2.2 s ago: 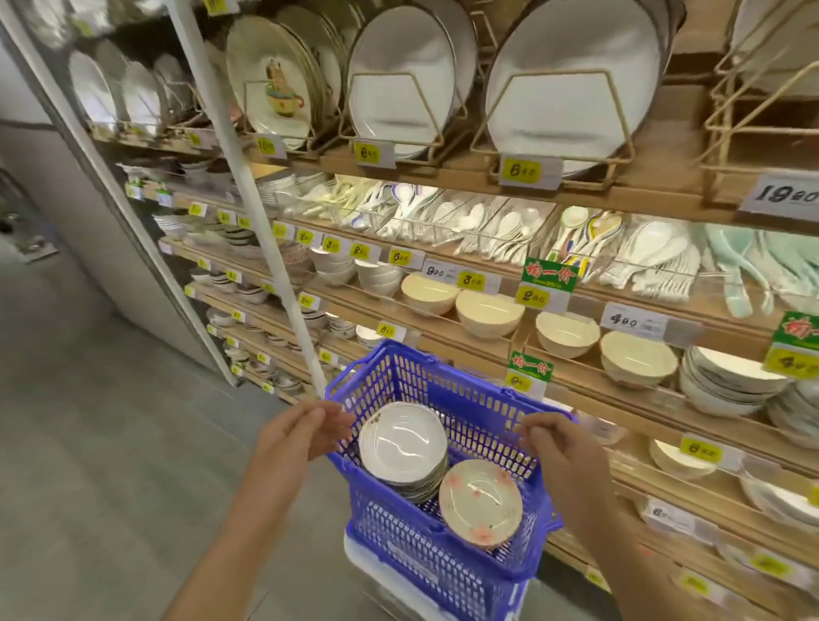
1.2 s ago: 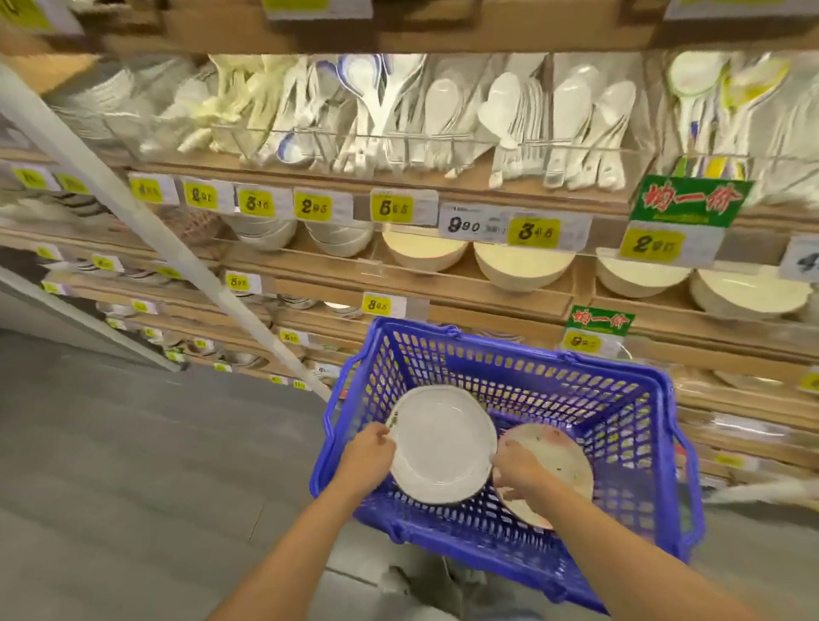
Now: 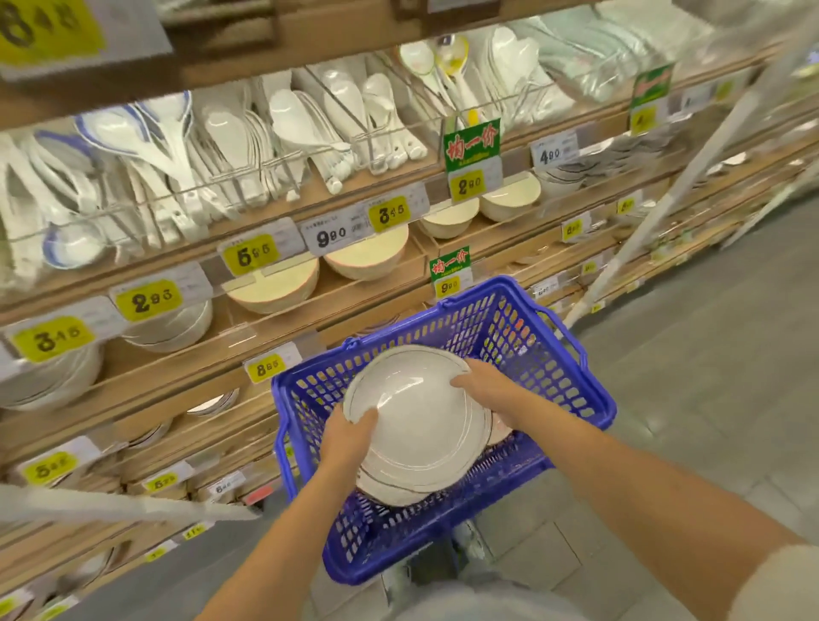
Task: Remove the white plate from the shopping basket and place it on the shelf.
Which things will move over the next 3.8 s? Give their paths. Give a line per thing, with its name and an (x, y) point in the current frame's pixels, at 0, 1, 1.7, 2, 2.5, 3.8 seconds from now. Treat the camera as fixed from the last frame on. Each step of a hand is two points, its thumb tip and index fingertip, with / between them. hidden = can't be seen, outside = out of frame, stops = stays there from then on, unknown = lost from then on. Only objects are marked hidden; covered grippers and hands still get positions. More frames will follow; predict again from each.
white plate with dark rim: (417, 417) (805, 357) (815, 179) (783, 73) outside outside
left hand: (372, 409)/(359, 400) (742, 304)/(708, 314) (744, 140)/(760, 150) (709, 28)/(726, 43) outside outside
right hand: (451, 379)/(449, 374) outside outside outside/(807, 40) outside outside

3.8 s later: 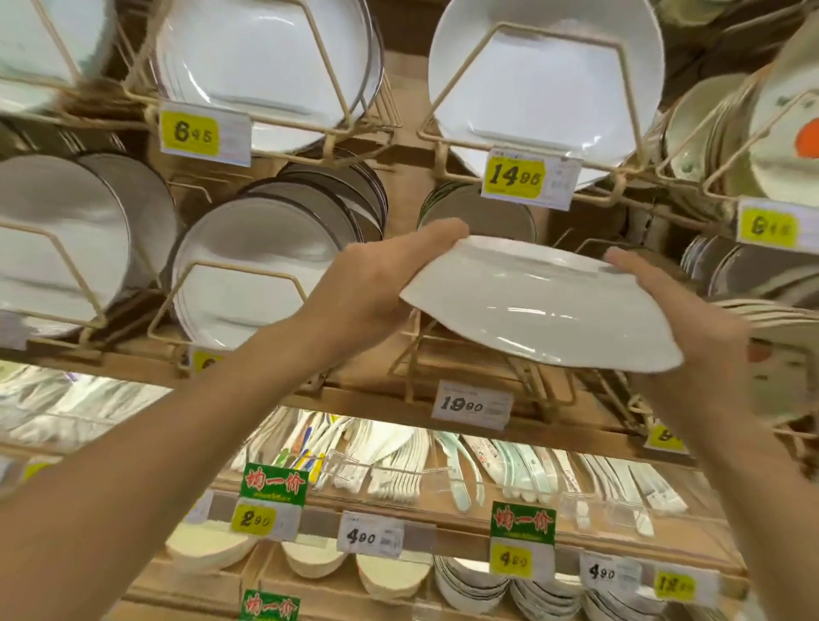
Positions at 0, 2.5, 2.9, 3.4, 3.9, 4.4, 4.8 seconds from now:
white plate with dark rim: (540, 305) hidden (476, 216) (475, 234) (472, 242) stops

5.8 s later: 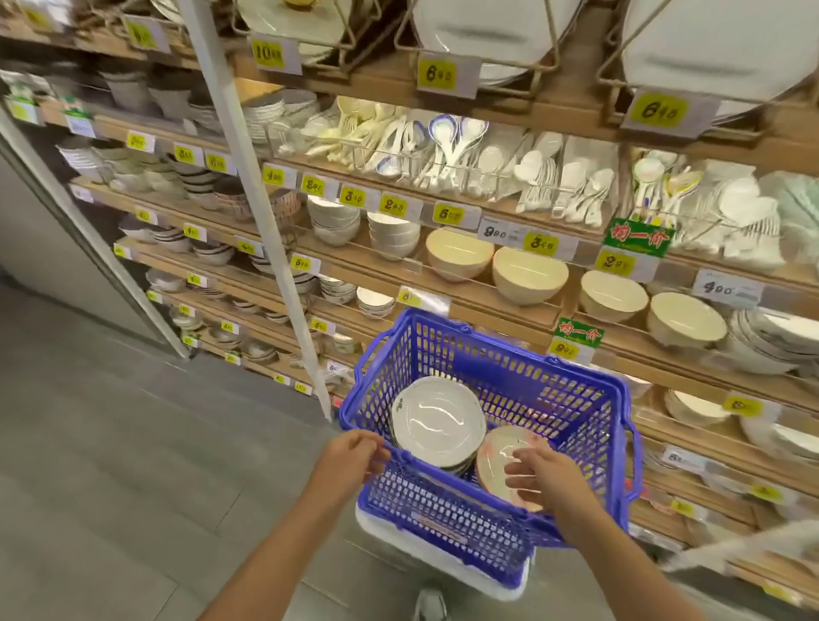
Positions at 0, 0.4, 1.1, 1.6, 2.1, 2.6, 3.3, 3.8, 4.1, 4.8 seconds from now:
white plate with dark rim: (438, 420) (438, 420) (437, 421) (439, 411) (481, 383) (623, 490) outside outside outside outside
left hand: (367, 446)/(385, 448) (395, 386)/(405, 392) (415, 397)/(401, 401) (420, 372)/(415, 366) (474, 319)/(478, 330) (616, 384)/(613, 400) outside outside outside outside
right hand: (522, 456)/(510, 459) (493, 434)/(485, 434) (477, 419)/(477, 433) (479, 409)/(487, 430) (533, 402)/(523, 403) (728, 532)/(705, 527) outside outside outside outside

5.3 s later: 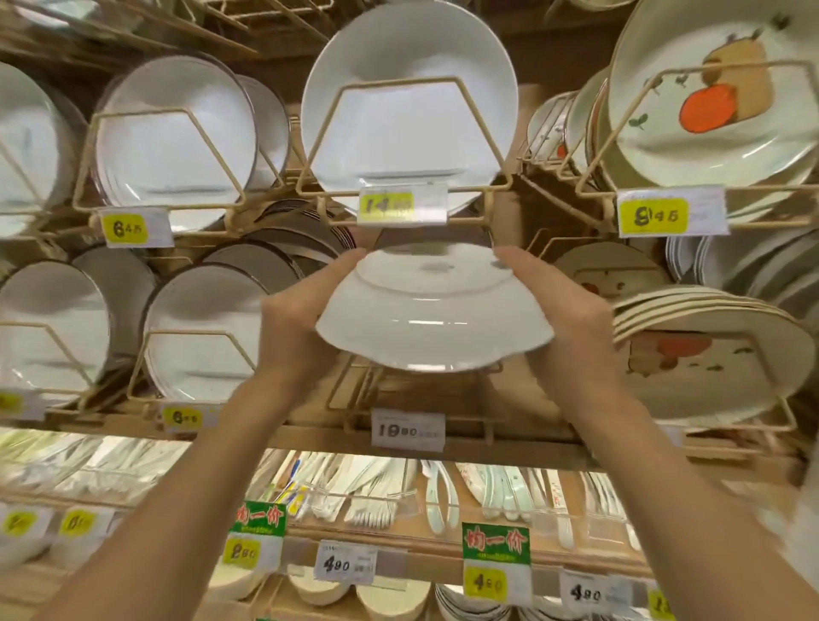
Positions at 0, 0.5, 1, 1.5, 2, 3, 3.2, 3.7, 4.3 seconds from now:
white plate with dark rim: (434, 310) (427, 260) (433, 285) (431, 291) (427, 300) stops
left hand: (353, 290)/(356, 257) (357, 269)/(368, 256) (385, 287)/(380, 290) (371, 300)/(378, 311) (301, 388)/(339, 386) outside outside outside outside
right hand: (512, 296)/(507, 248) (489, 270)/(476, 242) (477, 265)/(488, 269) (493, 297)/(493, 296) (490, 338)/(471, 317) outside outside outside outside

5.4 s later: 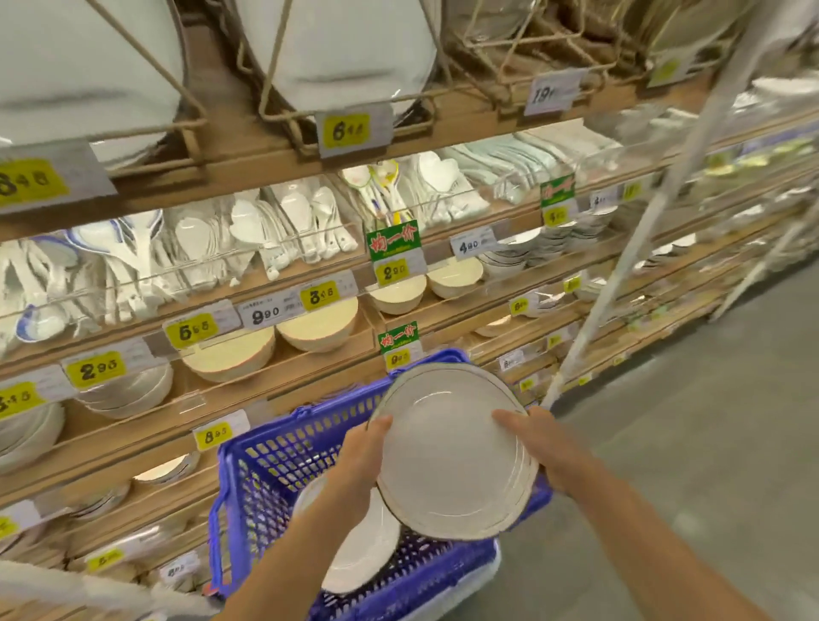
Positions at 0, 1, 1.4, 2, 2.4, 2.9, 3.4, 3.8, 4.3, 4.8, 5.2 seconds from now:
white plate with dark rim: (453, 451) (755, 348) (661, 232) (581, 114) (623, 3) outside outside outside outside stops
left hand: (389, 416)/(403, 426) (698, 286)/(683, 299) (618, 179)/(615, 191) (644, 158)/(582, 156) outside outside outside outside outside outside outside
right hand: (493, 412)/(497, 422) outside (730, 181)/(715, 192) (667, 80)/(652, 78) outside outside outside outside outside outside outside

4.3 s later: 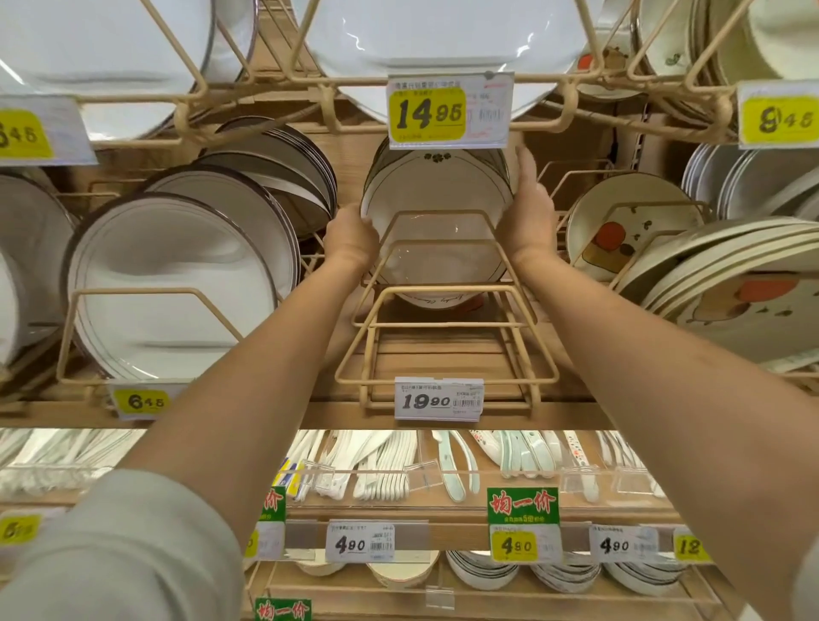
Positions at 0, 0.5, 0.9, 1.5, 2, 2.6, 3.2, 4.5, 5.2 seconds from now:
left hand: (361, 218)/(366, 220) (370, 205)/(364, 227) (336, 249)/(390, 264) outside outside outside outside outside outside
right hand: (514, 211)/(521, 155) (519, 220)/(510, 227) (581, 251)/(562, 235) outside outside outside outside outside outside

